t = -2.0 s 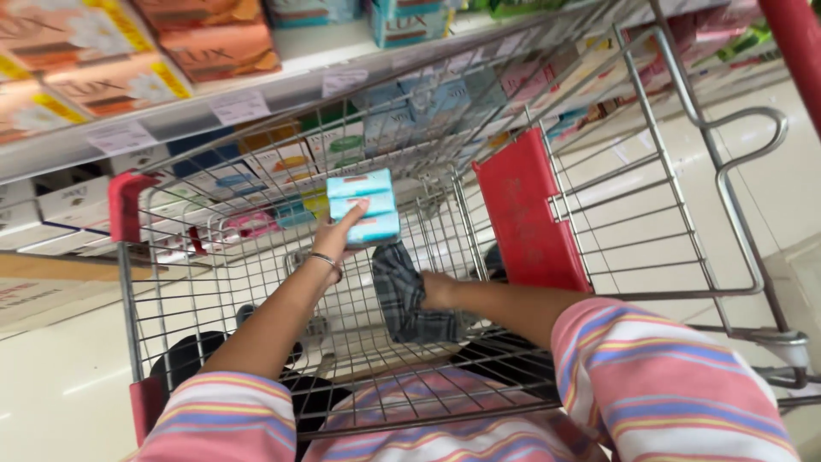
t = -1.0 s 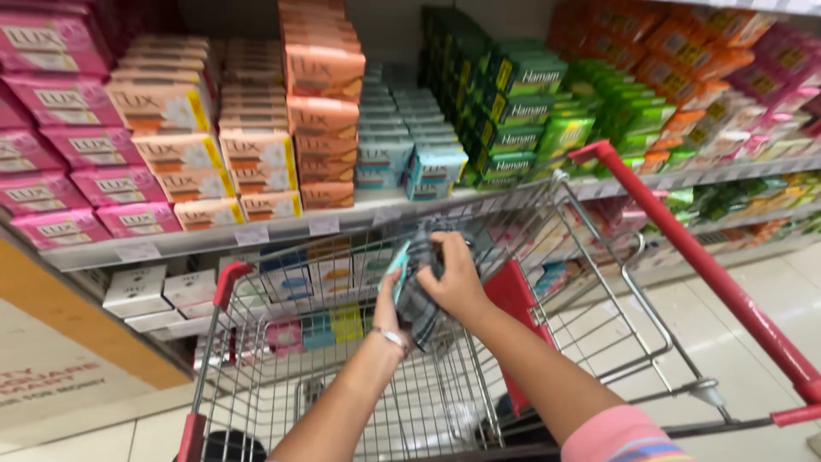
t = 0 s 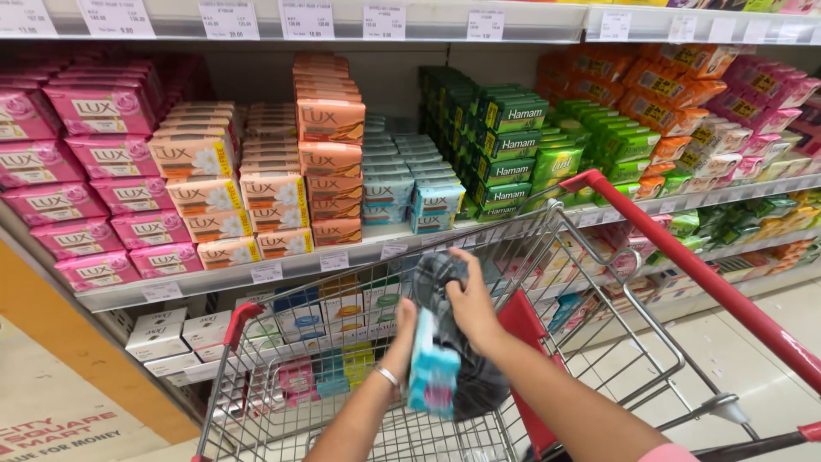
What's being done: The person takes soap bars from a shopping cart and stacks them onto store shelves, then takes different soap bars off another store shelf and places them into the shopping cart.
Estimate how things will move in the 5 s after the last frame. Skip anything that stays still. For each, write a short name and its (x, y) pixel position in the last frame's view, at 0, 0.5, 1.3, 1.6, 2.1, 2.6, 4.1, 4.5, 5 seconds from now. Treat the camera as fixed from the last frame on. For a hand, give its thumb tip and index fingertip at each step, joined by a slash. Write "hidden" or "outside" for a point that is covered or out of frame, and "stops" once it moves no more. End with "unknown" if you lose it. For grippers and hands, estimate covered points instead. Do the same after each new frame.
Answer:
light blue Lux soap multipack: (434, 366) (422, 362) (421, 355) (414, 354) (417, 358) (367, 335) (460, 260) (457, 255) (447, 251)
dark gray plaid cloth: (459, 334) (444, 356) (450, 350) (451, 348) (449, 357) (417, 397) (444, 400) stops
left hand: (404, 298)/(430, 310) (374, 319)/(421, 326) (379, 317)/(433, 323) (392, 320)/(440, 325) (382, 321)/(430, 326) (323, 335)/(368, 315) (453, 220)/(434, 196) (453, 227)/(443, 198) (446, 214)/(438, 193)
right hand: (449, 283)/(451, 252) (445, 283)/(439, 259) (427, 297)/(416, 305) (426, 298)/(415, 299) (420, 295)/(412, 296) (419, 316)/(417, 332) (463, 297)/(460, 247) (462, 294)/(455, 246) (451, 288)/(444, 233)

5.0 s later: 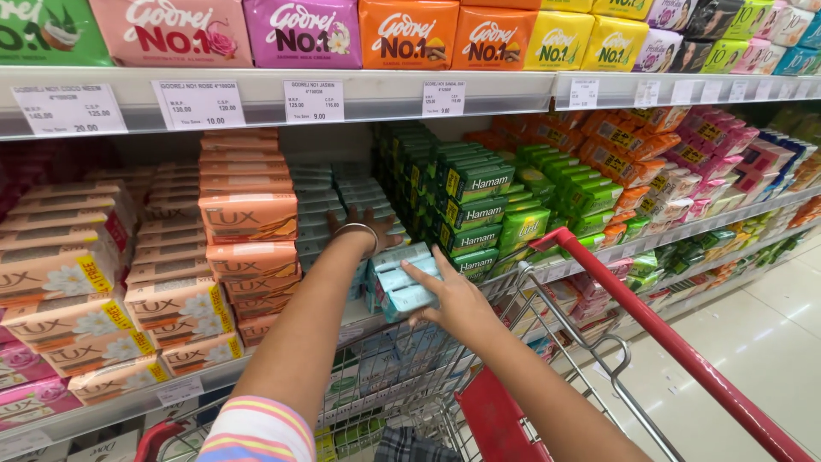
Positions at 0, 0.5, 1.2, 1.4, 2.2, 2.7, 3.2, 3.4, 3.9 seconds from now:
light blue Lux soap multipack: (407, 282) (396, 268) (405, 240) (405, 258) (392, 238) stops
left hand: (405, 239)/(395, 215) (387, 226)/(381, 206) (402, 239)/(397, 237) (404, 292)/(398, 268) outside outside outside outside outside
right hand: (412, 324)/(402, 264) (397, 294)/(394, 245) (393, 295)/(404, 252) (402, 325)/(404, 280) outside outside outside outside outside

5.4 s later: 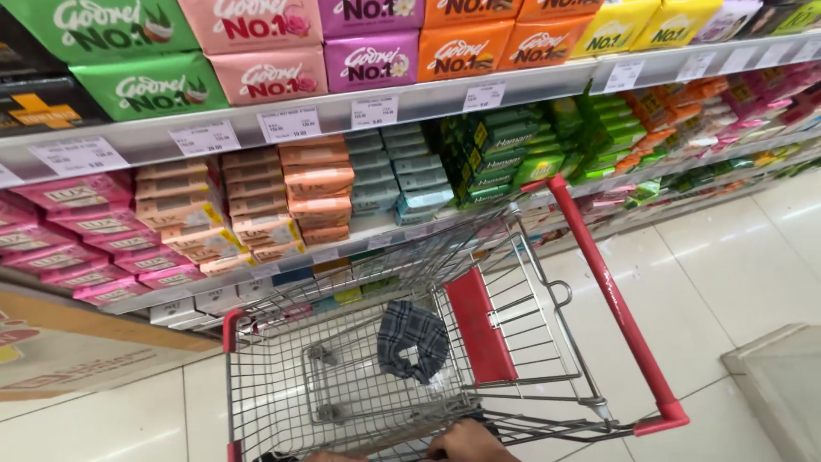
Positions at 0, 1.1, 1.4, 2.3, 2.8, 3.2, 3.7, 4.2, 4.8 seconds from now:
metal shopping cart with red trim: (408, 344) (408, 344) (408, 344) (408, 344) (408, 344) (408, 344) (386, 359) (360, 366) (340, 361)
left hand: (357, 460)/(363, 454) (270, 421)/(284, 388) (258, 430)/(281, 393) (269, 429)/(286, 406) (277, 416)/(278, 409) unknown
right hand: (436, 457)/(436, 454) (451, 442)/(472, 419) (451, 448)/(477, 428) (495, 428)/(503, 428) (471, 429)/(478, 424) (456, 437)/(459, 427) (507, 365)/(519, 333) (468, 381)/(477, 356) (441, 383)/(456, 362)

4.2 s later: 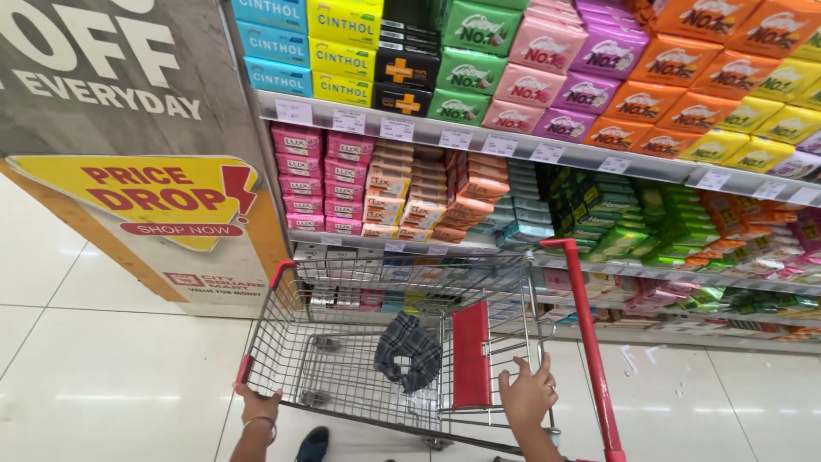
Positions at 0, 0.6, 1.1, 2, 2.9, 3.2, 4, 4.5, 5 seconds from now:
metal shopping cart with red trim: (410, 349) (391, 343) (386, 358) stops
blue Cinthol soap multipack: hidden hidden outside outside (321, 205) (322, 332) (321, 331) (325, 348) (325, 348)
left hand: (282, 390)/(232, 382) (266, 387)/(218, 372) (274, 107)/(265, 54) outside (288, 191)/(271, 162) (308, 320)/(297, 310) (317, 341)/(305, 322) (304, 292)/(297, 271) outside
right hand: (506, 375)/(518, 360) (485, 370)/(501, 359) (347, 145)/(361, 105) outside (338, 219)/(363, 165) (325, 326)/(337, 308) (315, 333)/(327, 318) (308, 291)/(304, 271) outside

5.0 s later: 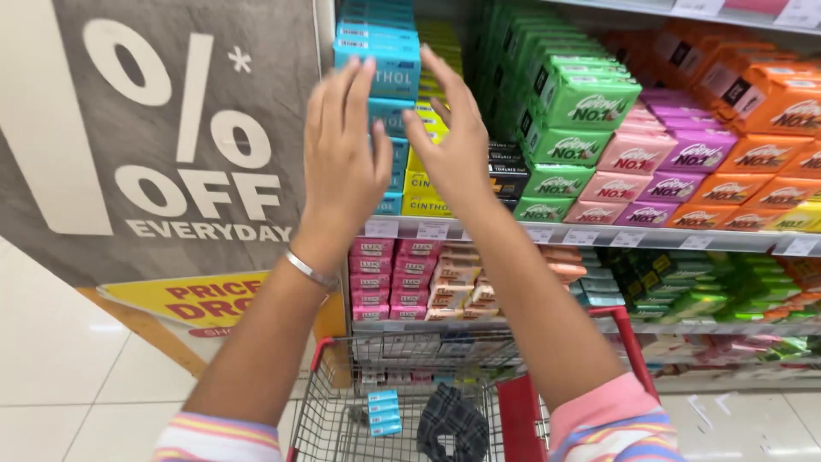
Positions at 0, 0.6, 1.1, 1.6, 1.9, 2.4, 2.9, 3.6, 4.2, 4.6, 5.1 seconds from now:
blue Cinthol soap multipack: (378, 67) (409, 118) (404, 356) (392, 399) (387, 367) (377, 380) stops
blue Cinthol soap multipack: (390, 118) (390, 118) (390, 118) (390, 118) (390, 118) (390, 118) (390, 118) (355, 95) (352, 124) (348, 253) (390, 416)
left hand: (373, 120)/(359, 61) (371, 135)/(341, 109) (399, 363)/(374, 344) (386, 404)/(375, 395) (383, 386)/(371, 371) (385, 358)/(380, 342) (378, 176)/(366, 144) (357, 104)/(353, 80) (346, 150)/(312, 115) (360, 257)/(332, 226) (390, 421)/(370, 411)
right hand: (409, 116)/(427, 52) (423, 172)/(439, 135) (415, 356)/(418, 335) (390, 395)/(399, 389) (387, 373)/(395, 362) (390, 352)/(389, 342) (387, 177)/(387, 135) (374, 137)/(376, 79) (383, 158)/(375, 124) (381, 273)/(404, 229) (400, 422)/(396, 414)

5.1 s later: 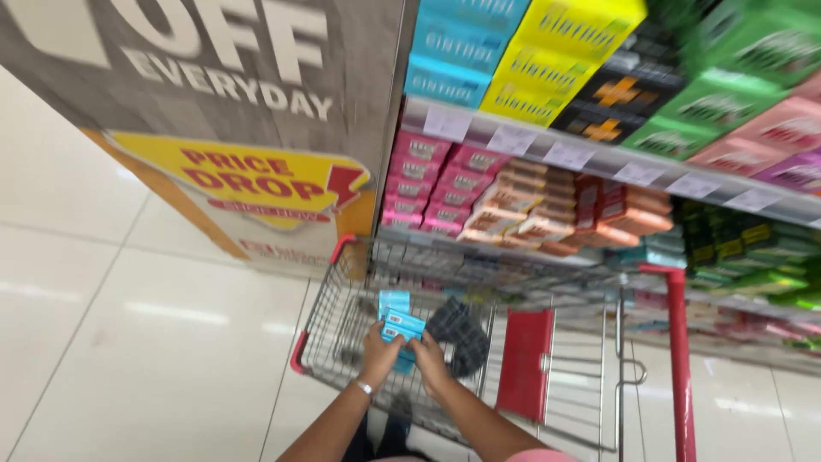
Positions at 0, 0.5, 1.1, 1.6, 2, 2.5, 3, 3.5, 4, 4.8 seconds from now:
blue Cinthol soap multipack: (403, 334) (394, 321) (393, 291) (386, 295) stops
blue Cinthol soap multipack: (472, 10) (472, 10) (472, 10) (472, 10) (472, 10) outside outside outside (422, 200) (399, 295)
left hand: (399, 335)/(380, 320) (393, 323)/(379, 310) (386, 312)/(379, 300) (406, 237)/(395, 216) (485, 15)/outside (480, 12)/outside (463, 32)/outside (425, 35)/(382, 2) (406, 197)/(386, 175) (391, 302)/(380, 291)
right hand: (410, 338)/(406, 329) (400, 323)/(398, 316) (404, 316)/(405, 303) (413, 248)/(413, 230) (494, 32)/outside (485, 33)/outside (487, 39)/outside (487, 74)/(495, 15) (427, 211)/(452, 178) (399, 299)/(409, 282)

